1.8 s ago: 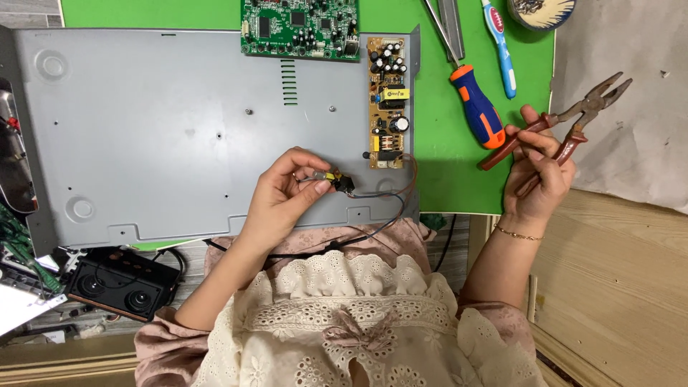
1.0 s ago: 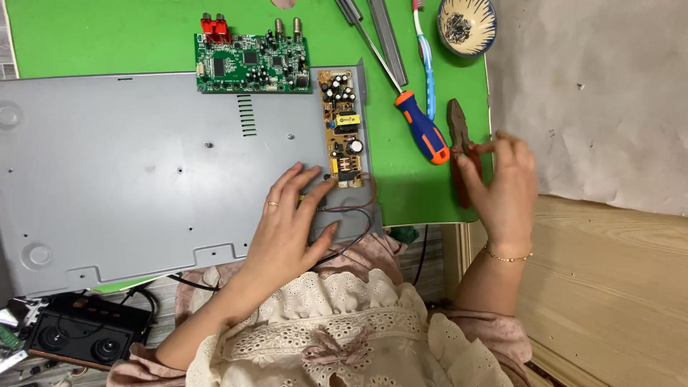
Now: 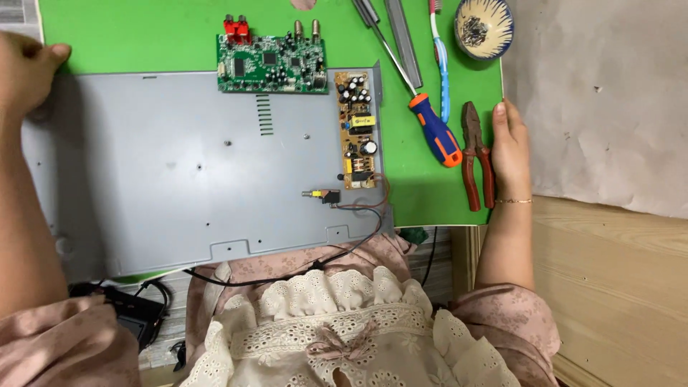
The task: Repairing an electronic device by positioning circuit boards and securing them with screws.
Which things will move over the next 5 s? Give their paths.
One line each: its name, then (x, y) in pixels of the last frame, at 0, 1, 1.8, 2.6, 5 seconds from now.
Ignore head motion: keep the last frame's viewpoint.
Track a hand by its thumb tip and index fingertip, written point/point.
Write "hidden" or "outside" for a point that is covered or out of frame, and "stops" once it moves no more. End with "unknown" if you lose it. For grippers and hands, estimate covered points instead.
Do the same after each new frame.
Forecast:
blue and orange screwdriver: (419, 103) (419, 103) (419, 103) (416, 131) outside
green lap table: (271, 75) (269, 104) (271, 113) stops
left hand: (60, 48)/(51, 60) (40, 72)/(42, 81) (86, 93)/(69, 51) (346, 225)/(370, 195) (356, 220)/(365, 193)
right hand: (500, 108)/(500, 100) (525, 149)/(497, 143) (535, 175)/(497, 170) (418, 179)/(442, 154) outside

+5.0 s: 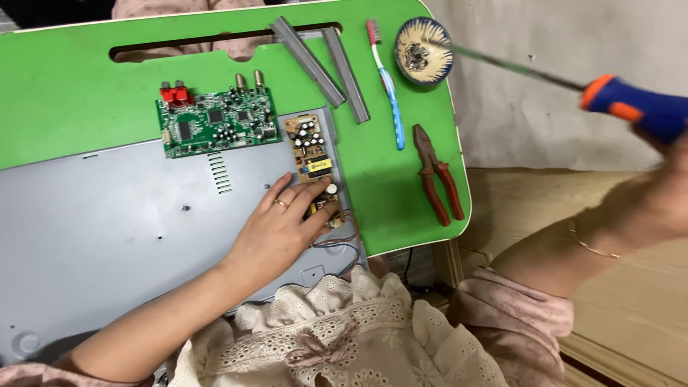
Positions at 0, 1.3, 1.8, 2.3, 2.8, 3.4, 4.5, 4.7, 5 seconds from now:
blue and orange screwdriver: (598, 94) (561, 123) (550, 122) (549, 126) (556, 128) (563, 137) (599, 158) (590, 163) (587, 165)
left hand: (326, 229)/(330, 201) (327, 226)/(331, 195) (327, 225)/(331, 196) (328, 224)/(333, 195) (327, 225)/(333, 196) (329, 225)/(333, 196) (417, 42)/outside (430, 40)/(433, 32) (415, 50)/(432, 24)
right hand: outside/(676, 128) (647, 155)/(687, 146) (635, 153)/(673, 143) (634, 155)/(673, 144) (638, 162)/(678, 153) (644, 171)/(687, 162) outside outside (679, 225)/outside

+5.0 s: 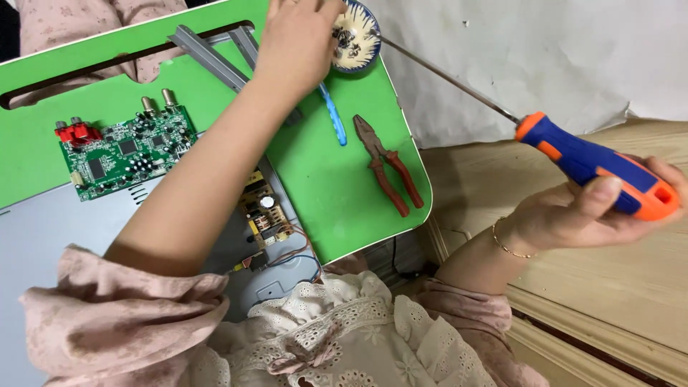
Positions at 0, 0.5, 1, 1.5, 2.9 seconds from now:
blue and orange screwdriver: (531, 128) (524, 125) (524, 131) (525, 150) (492, 146)
small metal screw: hidden hidden (349, 32) (288, 41) (197, 135)
left hand: (329, 40)/(336, 9) (348, 46)/(351, 27) (337, 33)/(342, 31) (278, 50)/(278, 38) (187, 139)/(185, 137)
right hand: (616, 186)/(656, 163) (613, 183)/(650, 157) (612, 190)/(647, 165) (626, 212)/(642, 174) (584, 187)/(569, 166)

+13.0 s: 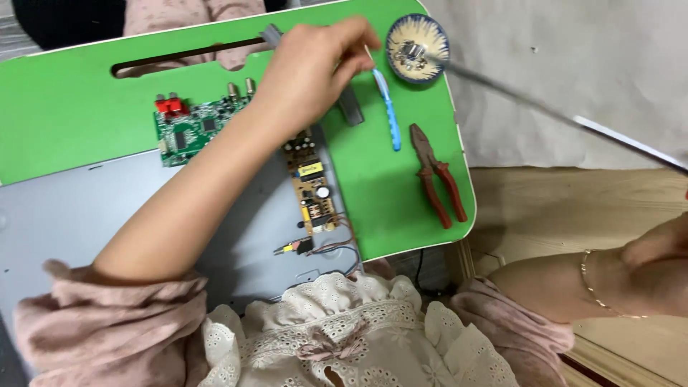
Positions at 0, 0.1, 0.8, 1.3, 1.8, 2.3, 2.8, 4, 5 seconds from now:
blue and orange screwdriver: hidden (685, 163) (588, 120) (577, 118) (586, 135) (580, 155) (574, 151) (560, 145) (498, 67)
small metal screw: hidden hidden hidden hidden (413, 37) (310, 43) (259, 46) (255, 52) (305, 113)
left hand: (370, 68)/(372, 52) (397, 50)/(396, 35) (409, 25)/(414, 17) (436, 36)/(432, 38) (404, 32)/(408, 31) (299, 41)/(310, 47) (245, 53)/(256, 46) (249, 57)/(251, 51) (306, 197)/(309, 159)

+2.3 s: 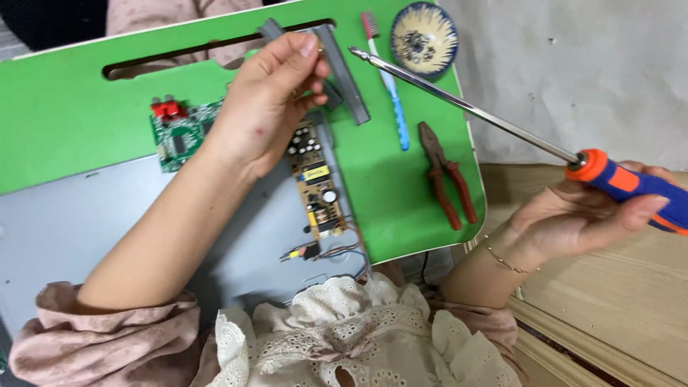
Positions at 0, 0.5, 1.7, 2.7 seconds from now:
blue and orange screwdriver: (587, 167) (581, 162) (567, 156) (509, 77)
small metal screw: (321, 49) (272, 52) (268, 59) (311, 117)
left hand: (310, 47)/(321, 53) (258, 59)/(268, 52) (261, 63)/(264, 58) (310, 201)/(314, 163)
right hand: (654, 209)/(655, 172) (646, 212)/(646, 165) (632, 201)/(634, 162) (607, 70)/(617, 24)

